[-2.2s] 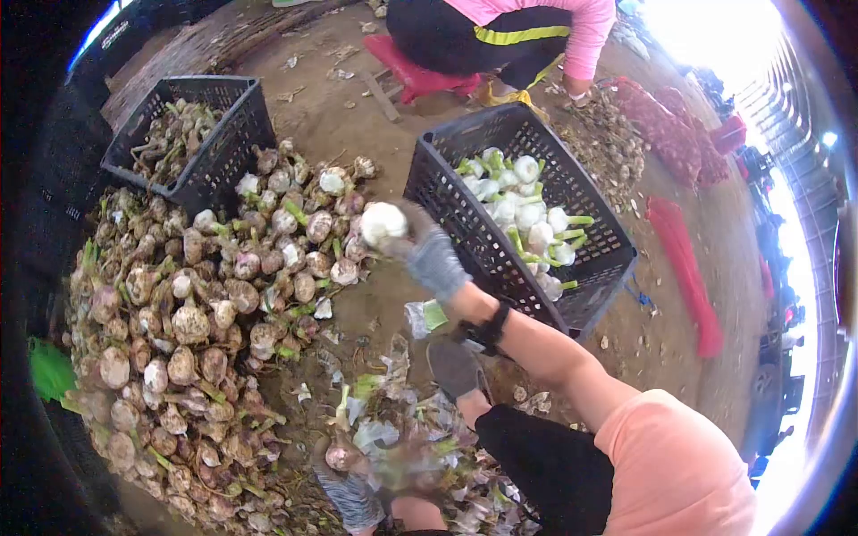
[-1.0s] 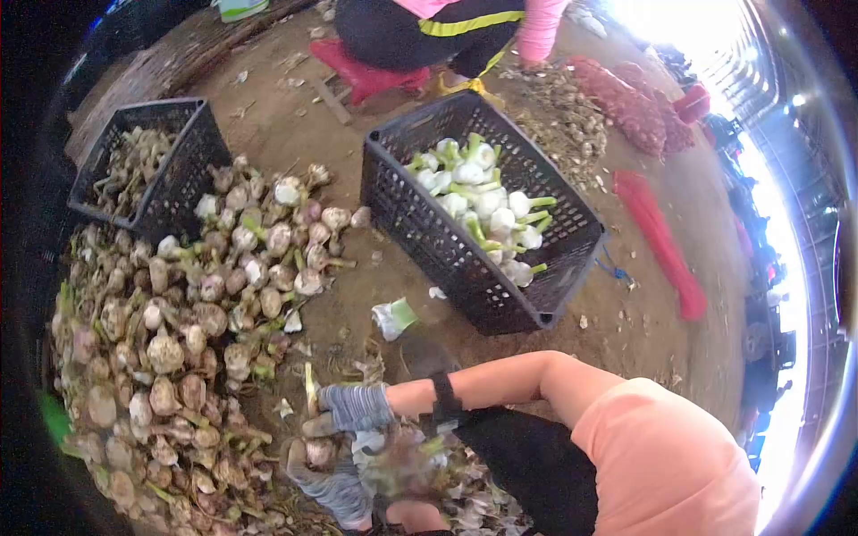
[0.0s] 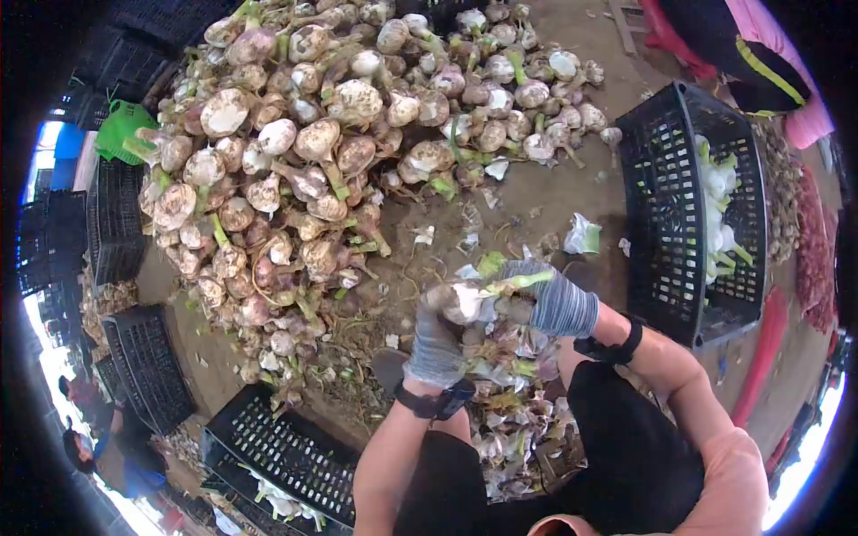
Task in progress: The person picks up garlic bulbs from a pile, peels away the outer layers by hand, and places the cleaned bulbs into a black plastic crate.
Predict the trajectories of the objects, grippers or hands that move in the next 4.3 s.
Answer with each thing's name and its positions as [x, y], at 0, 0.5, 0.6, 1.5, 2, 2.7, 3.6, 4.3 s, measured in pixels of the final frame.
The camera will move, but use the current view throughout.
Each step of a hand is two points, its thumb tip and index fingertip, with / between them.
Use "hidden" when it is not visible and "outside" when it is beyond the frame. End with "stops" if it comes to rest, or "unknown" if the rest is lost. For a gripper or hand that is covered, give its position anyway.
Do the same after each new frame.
garlic bulb with long thin stem: [463, 303] [468, 291] [457, 297] [467, 304] [466, 303] [443, 277] [468, 291] [460, 291]
left hand: [443, 279]/[473, 277] [482, 298]/[452, 265] [462, 291]/[444, 266] [458, 301]/[460, 285] [462, 304]/[452, 285] [415, 277]/[434, 271] [462, 275]/[447, 291] [444, 283]/[434, 294]
right hand: [500, 305]/[490, 294] [495, 288]/[491, 286] [494, 294]/[485, 293] [548, 238]/[523, 233] [489, 295]/[493, 275] [524, 282]/[516, 266] [489, 300]/[489, 274] [519, 272]/[519, 255]

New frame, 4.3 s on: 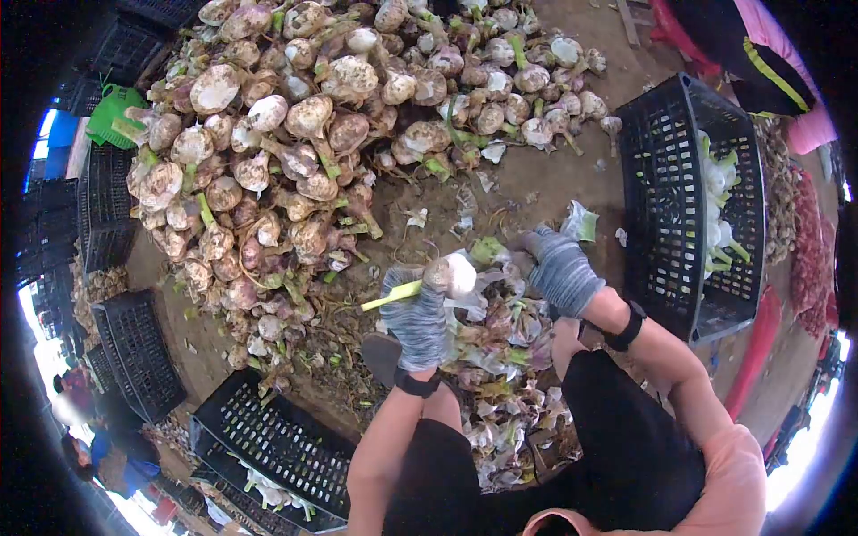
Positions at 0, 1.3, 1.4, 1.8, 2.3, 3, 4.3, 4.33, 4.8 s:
round garlic bulb with short stem: [349, 131] [451, 268] [455, 268] [461, 272] [452, 271] [449, 273] [483, 284] [482, 284] [469, 282]
left hand: [438, 265]/[427, 277] [486, 287]/[437, 238] [485, 289]/[436, 244] [491, 296]/[449, 245] [416, 247]/[455, 248] [424, 245]/[453, 242] [464, 276]/[469, 265] [462, 276]/[467, 266] [451, 267]/[455, 260]
right hand: [515, 257]/[516, 240] [477, 246]/[463, 234] [474, 249]/[466, 243] [489, 260]/[487, 252] [488, 282]/[485, 261] [489, 281]/[489, 269] [567, 201]/[555, 202] [573, 200]/[557, 198] [488, 277]/[483, 243]

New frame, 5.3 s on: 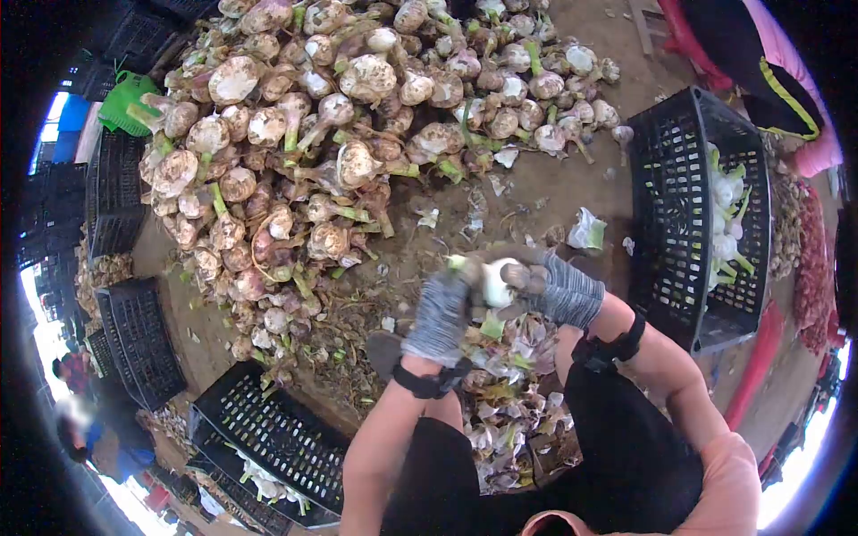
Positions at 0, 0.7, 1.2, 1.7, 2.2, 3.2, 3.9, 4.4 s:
large garlic bulb with thick stem: [328, 243] [348, 255] [475, 286] [460, 279] [470, 274] [446, 274] [718, 222] hidden
garlic bulb with green stem: hidden hidden hidden hidden hidden hidden [361, 255] [413, 253]
left hand: [470, 264]/[481, 261] [377, 266]/[332, 238] [503, 309]/[455, 267] [438, 259]/[467, 253] [486, 282]/[469, 249] [411, 261]/[432, 239] [395, 248]/[359, 223] [426, 257]/[405, 231]
right hand: [509, 272]/[489, 260] [511, 278]/[488, 281] [492, 264]/[481, 253] [500, 284]/[495, 266] [504, 279]/[492, 245] [529, 283]/[511, 282] [711, 255]/[684, 231] [475, 274]/[470, 254]

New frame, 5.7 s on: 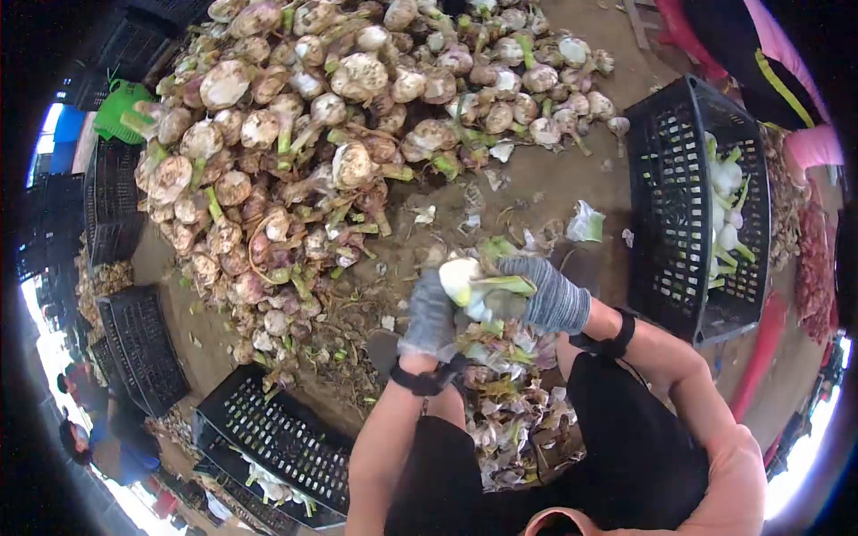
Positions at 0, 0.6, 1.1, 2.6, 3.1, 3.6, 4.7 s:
garlic bulb with green stem: [460, 279] [478, 268] [440, 262] [464, 306] [470, 313] [462, 316] [444, 293]
small garlic bulb with green stem: hidden hidden hidden [477, 276] [472, 270] [471, 272] [476, 250]
left hand: [436, 249]/[470, 253] [470, 266]/[464, 253] [426, 270]/[440, 254] [492, 298]/[458, 260] [452, 269]/[469, 255] [448, 257]/[476, 253] [466, 263]/[462, 253]
right hand: [491, 300]/[478, 277] [500, 272]/[488, 251] [509, 317]/[485, 305] [494, 257]/[489, 250] [493, 259]/[489, 258] [500, 272]/[495, 263] [505, 270]/[497, 248]

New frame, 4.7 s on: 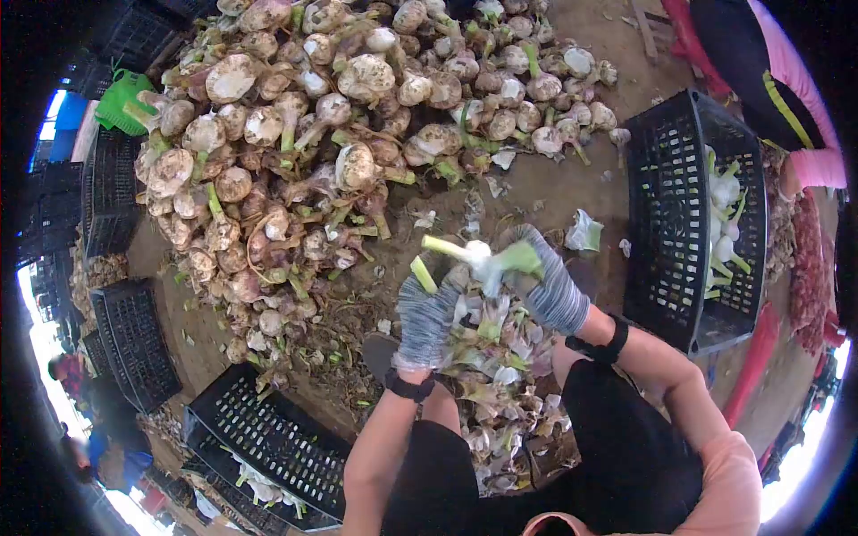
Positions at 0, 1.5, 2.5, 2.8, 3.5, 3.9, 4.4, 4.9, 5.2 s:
garlic bulb with green stem: [445, 297] [358, 373] hidden hidden hidden hidden hidden hidden hidden
small garlic bulb with green stem: [477, 256] [357, 332] hidden hidden hidden hidden hidden hidden hidden
garlic bulb with slender green stem: hidden hidden [414, 273] [479, 277] [470, 278] [461, 275] [465, 273] [457, 281] [458, 271]
left hand: [468, 269]/[463, 259] [374, 344]/[351, 321] [428, 278]/[425, 257] [481, 287]/[443, 236] [495, 303]/[459, 254] [434, 279]/[460, 258] [473, 292]/[453, 249] [427, 253]/[471, 263] [464, 278]/[437, 245]
right hand: [505, 277]/[499, 254] [484, 304]/[487, 277] [453, 297]/[455, 242] [496, 252]/[490, 251] [489, 264]/[481, 256] [496, 276]/[492, 265] [488, 271]/[476, 258] [502, 287]/[494, 267] [491, 270]/[488, 258]

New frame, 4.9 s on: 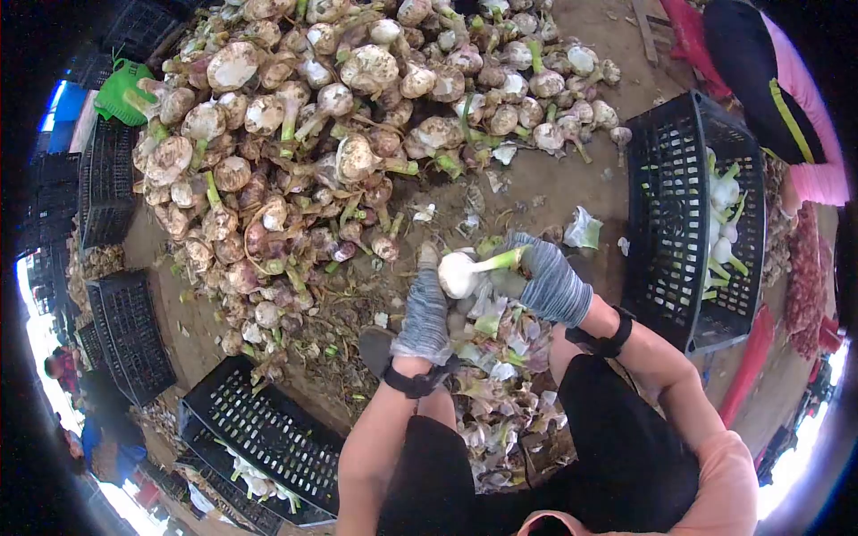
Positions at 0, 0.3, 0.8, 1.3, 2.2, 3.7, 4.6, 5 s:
garlic bulb with slender green stem: [457, 275] [458, 265] [460, 273] [466, 264] [483, 286] [463, 281] [461, 275] [425, 295]
left hand: [427, 245]/[471, 257] [465, 271]/[438, 238] [427, 251]/[462, 249] [472, 273]/[457, 242] [438, 269]/[461, 253] [453, 275]/[458, 258] [457, 285]/[448, 261] [393, 273]/[413, 261]
right hand: [502, 281]/[494, 261] [491, 264]/[488, 252] [554, 210]/[540, 200] [493, 255]/[496, 243] [550, 278]/[522, 280] [491, 272]/[487, 261] [481, 283]/[479, 265] [493, 271]/[489, 255]

